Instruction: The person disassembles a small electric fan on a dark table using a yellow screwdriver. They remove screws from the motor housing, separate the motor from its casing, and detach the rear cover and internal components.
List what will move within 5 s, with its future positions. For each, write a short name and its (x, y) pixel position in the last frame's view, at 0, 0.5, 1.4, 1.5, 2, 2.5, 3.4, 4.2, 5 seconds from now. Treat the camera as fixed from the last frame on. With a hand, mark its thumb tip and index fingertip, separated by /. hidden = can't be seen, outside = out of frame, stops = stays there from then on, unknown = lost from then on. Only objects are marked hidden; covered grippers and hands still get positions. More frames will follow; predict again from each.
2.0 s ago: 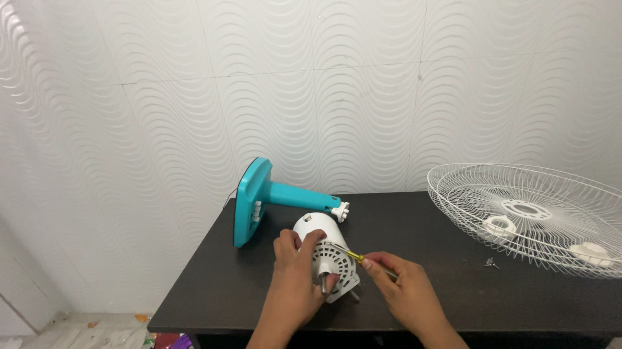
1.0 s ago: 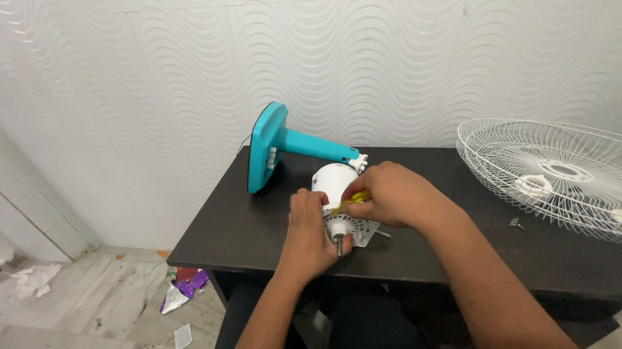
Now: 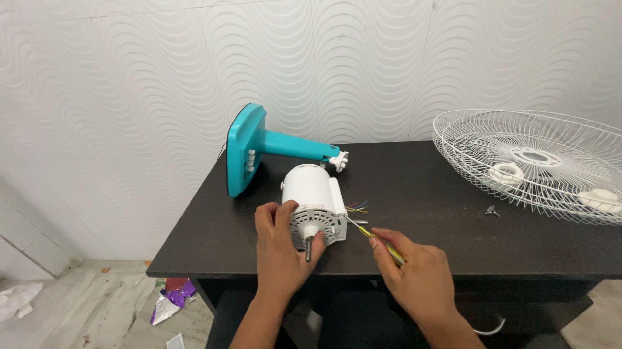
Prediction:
yellow screwdriver: (375, 239) (366, 230) (355, 217) (362, 219) (365, 223) (352, 226) (350, 222) (350, 227) (349, 251)
white cylindrical motor casing: (310, 190) (309, 188) (302, 188) (301, 186) (291, 189) (304, 192) (296, 194) stops
round white perforated motor cover: (314, 227) (321, 224) (310, 224) (308, 223) (291, 224) (305, 231) stops
metal fan motor with shaft: hidden hidden hidden hidden hidden (325, 200) (315, 196) (305, 204) (304, 202)
left hand: (320, 236)/(291, 205) (323, 232)/(305, 200) (306, 236)/(296, 201) (306, 234)/(293, 200) (295, 229)/(267, 204) (311, 236)/(272, 219) (297, 245)/(273, 235) (318, 246)/(312, 220) (323, 248)/(309, 220)
right hand: (370, 240)/(373, 231) (363, 230)/(371, 231) (359, 224)/(350, 212) (365, 225)/(358, 214) (355, 229)/(350, 219) (328, 231)/(340, 227) (330, 245)/(337, 226) (343, 239)/(352, 216) (342, 257)/(346, 242)

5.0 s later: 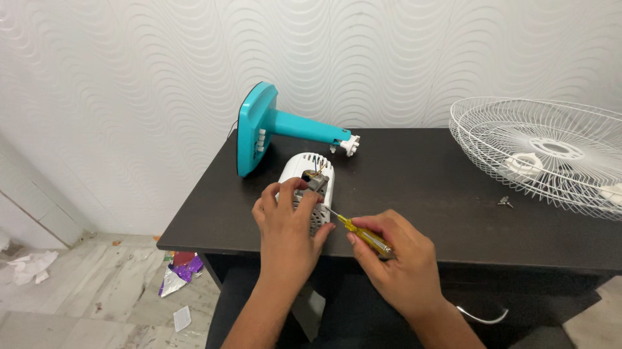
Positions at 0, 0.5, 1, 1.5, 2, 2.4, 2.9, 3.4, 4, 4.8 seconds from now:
yellow screwdriver: (360, 233) (342, 234) (353, 192) (380, 206) (355, 218) (363, 207) (361, 236) (344, 236) (339, 229) (367, 198)
white cylindrical motor casing: (307, 174) (307, 174) (305, 175) (302, 180) (307, 184) (321, 179) (311, 168) (311, 173) (306, 172) (300, 174)
round white perforated motor cover: (313, 212) (315, 215) (315, 217) (294, 217) (297, 223) (318, 222) (314, 209) (309, 209) (305, 208) (306, 214)
metal fan motor with shaft: (314, 182) (314, 182) (312, 184) (297, 188) hidden hidden hidden hidden hidden hidden
left hand: (332, 229)/(319, 201) (330, 229)/(317, 200) (330, 230)/(318, 206) (317, 208)/(287, 203) (269, 194)/(285, 203) (285, 203)/(303, 211) (337, 223)/(322, 180) (330, 225)/(313, 187) (324, 220)/(306, 185) (324, 226)/(304, 193)
right hand: (352, 238)/(357, 224) (339, 254)/(331, 233) (345, 193)/(351, 184) (379, 204)/(374, 196) (346, 226)/(341, 212) (349, 221)/(349, 205) (367, 242)/(363, 235) (345, 245)/(350, 226) (336, 237)/(333, 215) (366, 199)/(360, 187)

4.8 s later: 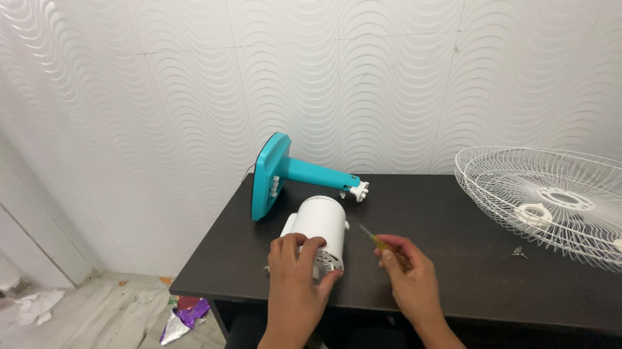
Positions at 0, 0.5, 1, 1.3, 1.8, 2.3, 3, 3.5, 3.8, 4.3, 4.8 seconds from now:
yellow screwdriver: (384, 247) (376, 258) hidden hidden hidden hidden hidden hidden hidden hidden (416, 276)
white cylindrical motor casing: (319, 222) (324, 218) (332, 220) (335, 216) stops
round white perforated motor cover: (324, 263) (316, 262) (329, 266) (334, 266) (335, 269) (341, 269) (345, 273) (351, 279) (360, 277) (381, 250) (412, 226)
left hand: (340, 276)/(322, 241) (302, 261)/(288, 246) (311, 263)/(302, 249) (315, 266)/(307, 254) (314, 271)/(310, 252) (320, 275)/(314, 256) (324, 279)/(318, 260) (328, 284)/(324, 270) (311, 267)/(322, 268) (325, 283)/(324, 277) (327, 284)/(325, 277)
right hand: (382, 248)/(376, 236) (376, 254)/(380, 237) (317, 308)/(355, 246) (327, 315)/(360, 251) (333, 292)/(356, 240) (342, 282)/(359, 256) (352, 266)/(357, 252) (361, 261)/(359, 249) (372, 259)/(367, 249) (398, 244)/(394, 230) (410, 244)/(433, 230)

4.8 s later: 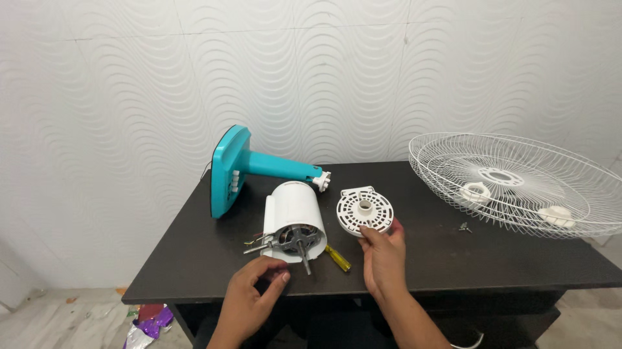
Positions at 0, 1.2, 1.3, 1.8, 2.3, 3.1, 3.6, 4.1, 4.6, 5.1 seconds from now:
round white perforated motor cover: (364, 210) (384, 203) (385, 209) (399, 205) (399, 207) (402, 203) (390, 197) (422, 206) (432, 211) (431, 214)
right hand: (363, 227)/(384, 212) (346, 238)/(346, 228) (346, 233)/(347, 222) (345, 234)/(343, 227) (380, 230)/(382, 226) (380, 235)/(400, 223) (395, 217)/(400, 224) (426, 214)/(432, 213) (410, 219)/(416, 213) (400, 222)/(406, 219)

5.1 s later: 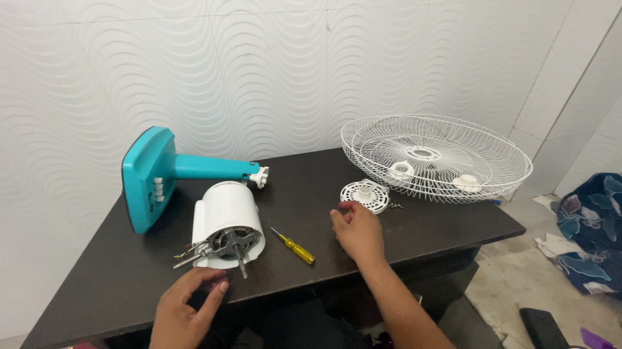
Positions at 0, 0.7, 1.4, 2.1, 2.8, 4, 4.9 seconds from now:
yellow screwdriver: (294, 246) (294, 246) (284, 251) (303, 236) stops
white cylindrical motor casing: (228, 211) (228, 211) (221, 216) (210, 235) (211, 246) (211, 248) (225, 236)
metal fan motor with shaft: (233, 242) (233, 242) (227, 245) (143, 259) (145, 263) (148, 266) (166, 257)
left hand: (224, 285)/(221, 275) (221, 282)/(217, 274) (246, 245)/(201, 235) (147, 239)/(174, 232) (140, 236)/(175, 232) (129, 246)/(171, 241) (118, 256)/(161, 237)
right hand: (333, 211)/(340, 207) (325, 227)/(345, 226) (281, 265)/(277, 240) (244, 226)/(246, 191) (225, 265)/(238, 199) (232, 255)/(240, 201) (247, 238)/(256, 195)

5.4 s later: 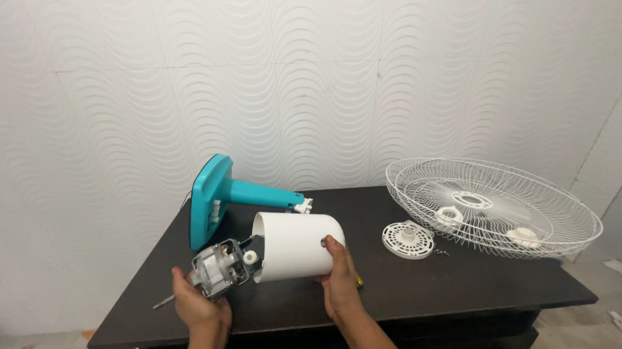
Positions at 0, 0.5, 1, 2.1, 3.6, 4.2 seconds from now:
white cylindrical motor casing: (297, 246) (310, 238) (325, 233) (492, 195) (480, 206) (480, 206)
metal fan motor with shaft: (223, 268) (218, 268) (216, 275) (223, 267) (252, 287) (253, 291)
left hand: (171, 273)/(204, 258) (216, 282)/(177, 272) (207, 282)/(169, 277) (206, 267)/(199, 263) (205, 259)/(234, 260) (226, 269)/(243, 260)
right hand: (333, 238)/(323, 233) (348, 235)/(331, 236) (333, 254)/(383, 229) (480, 182)/(523, 153) (267, 319)/(267, 271) (273, 321)/(274, 278)

